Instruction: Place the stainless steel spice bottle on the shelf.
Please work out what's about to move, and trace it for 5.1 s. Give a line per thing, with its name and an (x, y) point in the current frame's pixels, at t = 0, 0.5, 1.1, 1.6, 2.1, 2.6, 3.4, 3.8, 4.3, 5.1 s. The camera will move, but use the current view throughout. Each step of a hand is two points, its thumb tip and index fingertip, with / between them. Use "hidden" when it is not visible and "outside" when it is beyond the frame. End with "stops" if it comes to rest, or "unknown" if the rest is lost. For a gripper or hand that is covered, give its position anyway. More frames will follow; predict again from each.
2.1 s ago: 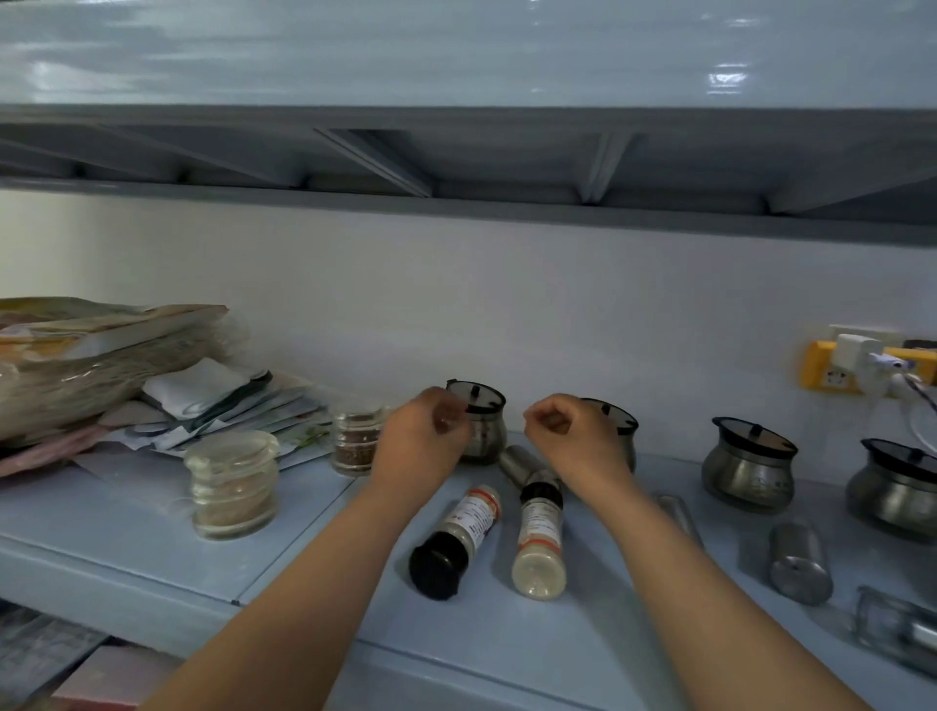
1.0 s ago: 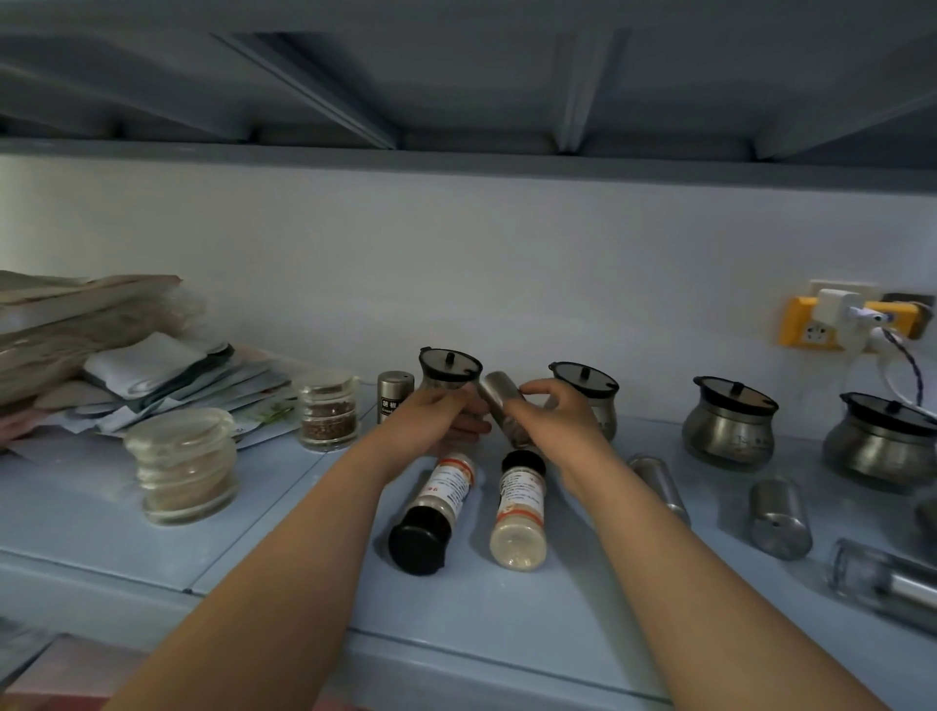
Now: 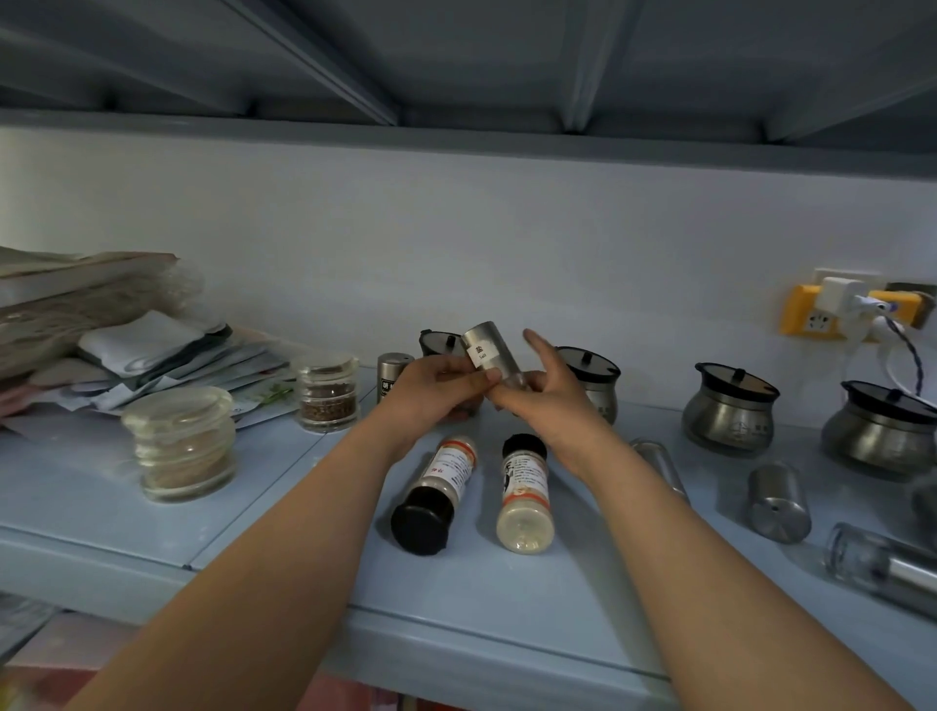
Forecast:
steel spice shaker with small white label: (493, 356) (495, 365) (490, 395) (486, 398) stops
steel spice shaker with black label: (659, 468) (659, 468) (659, 468) (659, 468) (659, 468) (659, 468) (659, 468) (659, 468) (685, 486) (704, 452)
left hand: (496, 371)/(493, 372) (489, 380)/(490, 364) (478, 407)/(477, 379) (472, 418)/(470, 389) (474, 416)/(469, 385) (470, 417)/(468, 390) (458, 340)/(451, 321) (615, 342)/(634, 301) (646, 392)/(649, 392) (624, 422)/(654, 421)
right hand: (487, 385)/(513, 330) (493, 383)/(500, 361) (502, 384)/(497, 408) (510, 376)/(483, 402) (505, 373)/(481, 399) (504, 371)/(483, 402) (530, 372)/(526, 349) (588, 360)/(566, 335) (650, 453)/(649, 412) (651, 441)/(683, 426)

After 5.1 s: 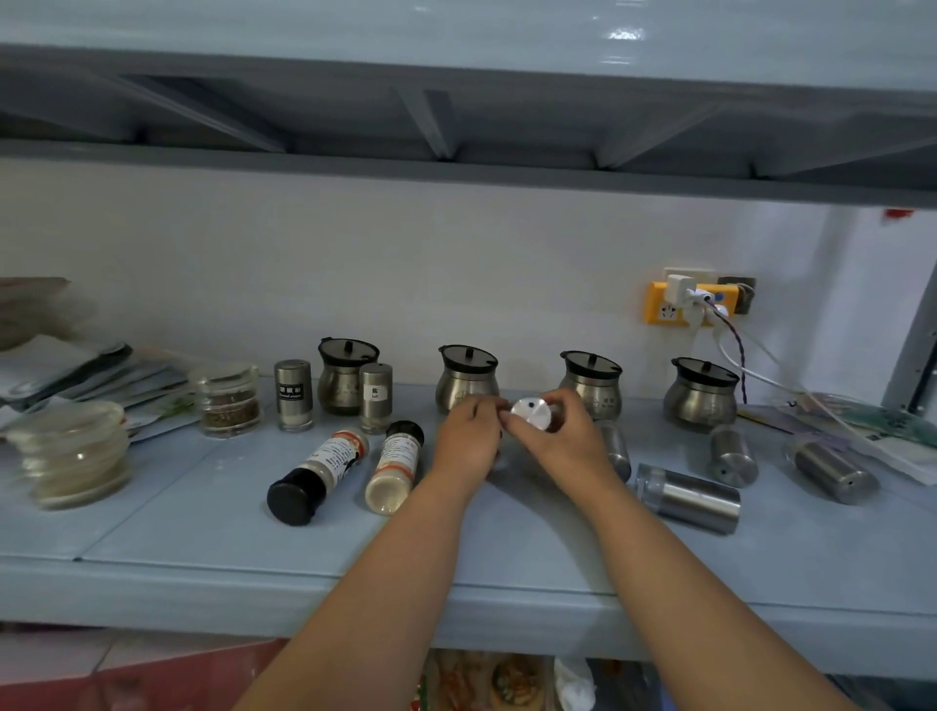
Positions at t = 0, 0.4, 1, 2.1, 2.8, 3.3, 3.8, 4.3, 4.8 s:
steel spice shaker with black label: (529, 418) (539, 398) (513, 378) (467, 391) stops
left hand: (483, 403)/(509, 400) (537, 430)/(520, 393) (517, 394)/(515, 383) (466, 400)/(461, 406) (469, 408)/(469, 418) stops
right hand: (498, 415)/(527, 401) (533, 373)/(533, 381) (529, 393)/(518, 389) (482, 407)/(470, 414) (476, 419)/(471, 429) (472, 423)/(467, 423) (473, 420)/(469, 427) (471, 421)/(466, 423) (468, 427)/(467, 428)

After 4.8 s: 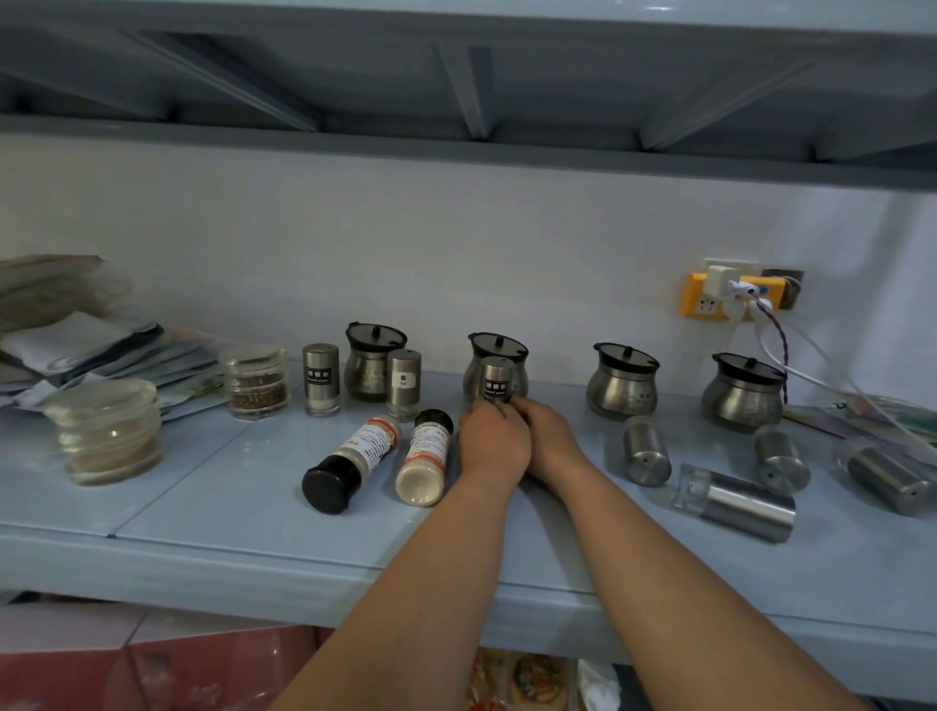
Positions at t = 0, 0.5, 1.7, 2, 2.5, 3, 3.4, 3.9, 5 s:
steel spice shaker with red-lettered label: (644, 450) (644, 450) (622, 407) (612, 399) (587, 381) (582, 371) (577, 380) (574, 398) (580, 396)
left hand: (497, 400)/(493, 409) (515, 382)/(512, 375) (614, 390)/(612, 394) (622, 393)/(608, 395) (582, 348)/(583, 370) (556, 338)/(578, 354) (578, 379)/(567, 374) (574, 395)/(560, 383) (558, 414)/(566, 408)
right hand: (498, 417)/(496, 419) (526, 387)/(522, 379) (596, 427)/(611, 381) (592, 428)/(607, 381) (589, 396)/(590, 373) (567, 389)/(590, 371) (571, 394)/(585, 385) (584, 401)/(582, 406) (579, 422)/(576, 431)

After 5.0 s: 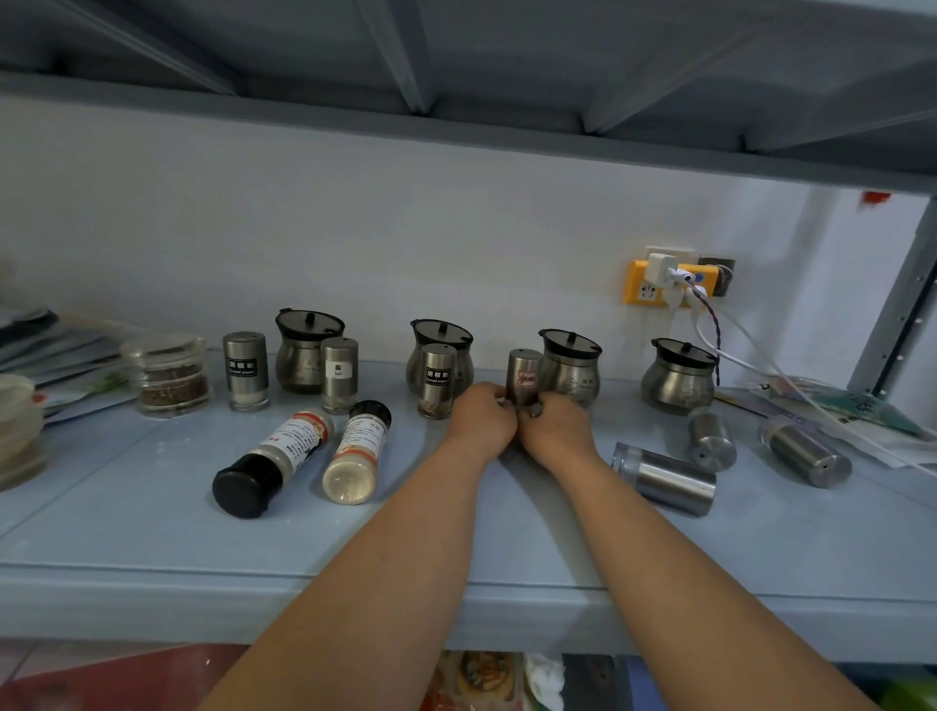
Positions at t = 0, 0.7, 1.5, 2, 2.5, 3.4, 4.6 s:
steel spice shaker with glass base: (666, 478) (666, 478) (666, 478) (666, 478) (666, 478) (636, 395) (611, 384)
left hand: (502, 402)/(510, 395) (504, 404)/(502, 390) (505, 403)/(508, 403) (503, 384)/(498, 381) (593, 404)/(597, 394) (605, 418)/(604, 362) (585, 397)/(597, 396)
right hand: (522, 409)/(520, 418) (524, 410)/(526, 428) (524, 410)/(529, 428) (536, 399)/(545, 396) (602, 421)/(612, 385) (606, 393)/(640, 350) (587, 396)/(622, 361)

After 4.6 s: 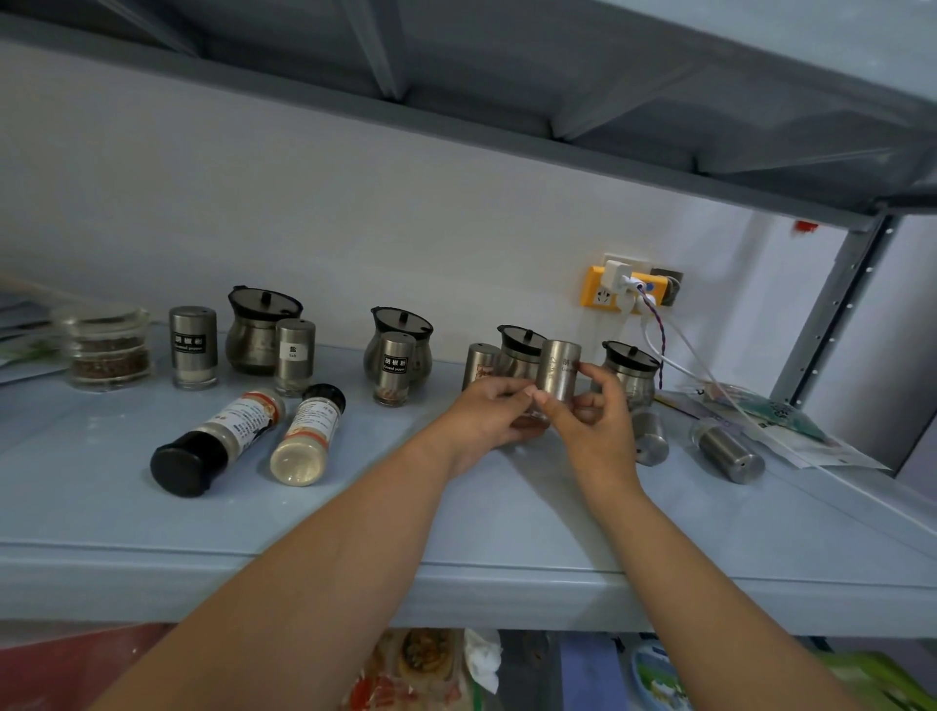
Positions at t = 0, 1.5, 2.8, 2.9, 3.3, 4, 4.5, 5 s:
left hand: (536, 391)/(547, 391) (549, 400)/(547, 380) (550, 406)/(553, 415) (550, 406)/(551, 412) (551, 407)/(557, 409) (549, 406)/(552, 404) (550, 406)/(556, 405) (605, 391)/(601, 373)
right hand: (537, 390)/(571, 359) (550, 403)/(560, 366) (561, 406)/(563, 395) (564, 409)/(565, 395) (565, 408)/(559, 393) (567, 407)/(560, 400) (563, 405)/(557, 400) (627, 381)/(619, 366)

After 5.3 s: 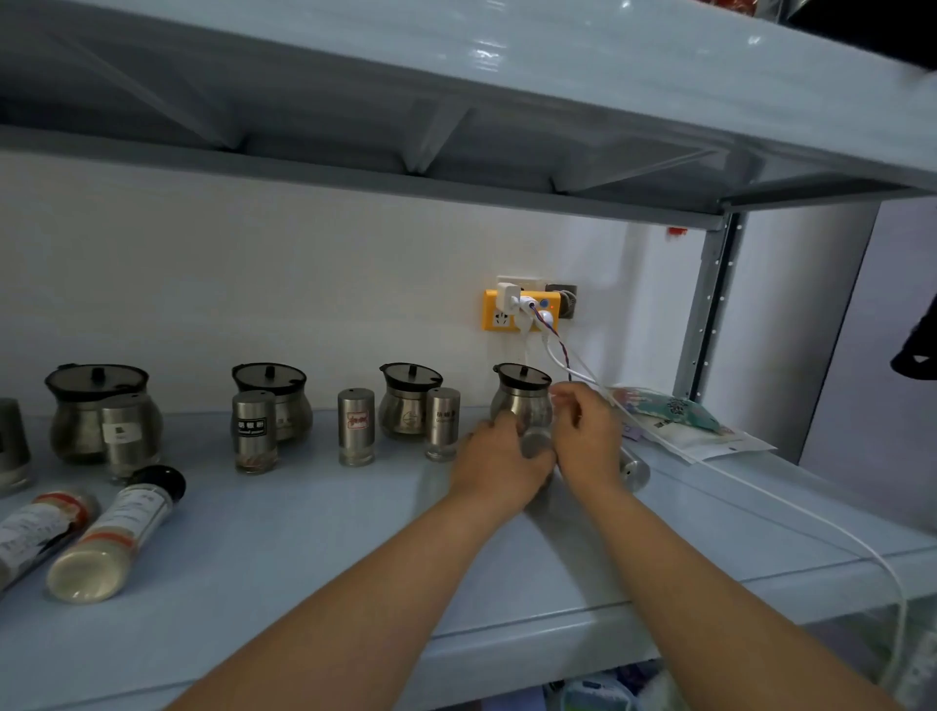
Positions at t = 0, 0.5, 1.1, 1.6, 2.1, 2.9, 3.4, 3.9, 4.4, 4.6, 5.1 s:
steel spice shaker with white sticker: (537, 447) (536, 455) (520, 436) (526, 420) (523, 417) stops
left hand: (549, 444)/(520, 424) (558, 483)/(534, 431) (529, 439)/(511, 425) (519, 432)/(515, 434) (524, 422)/(524, 428) (526, 434)/(521, 443) (523, 433)/(522, 441) (519, 433)/(517, 439) (521, 434)/(517, 439) (511, 437)/(520, 427) (534, 457)/(540, 436)
right hand: (566, 405)/(548, 391) (553, 435)/(526, 427) (536, 454)/(522, 418) (522, 443)/(526, 426) (527, 431)/(529, 430) (529, 444)/(524, 441) (525, 448)/(522, 444) (523, 448)/(520, 442) (528, 439)/(526, 425) (532, 438)/(529, 434) (579, 462)/(607, 424)

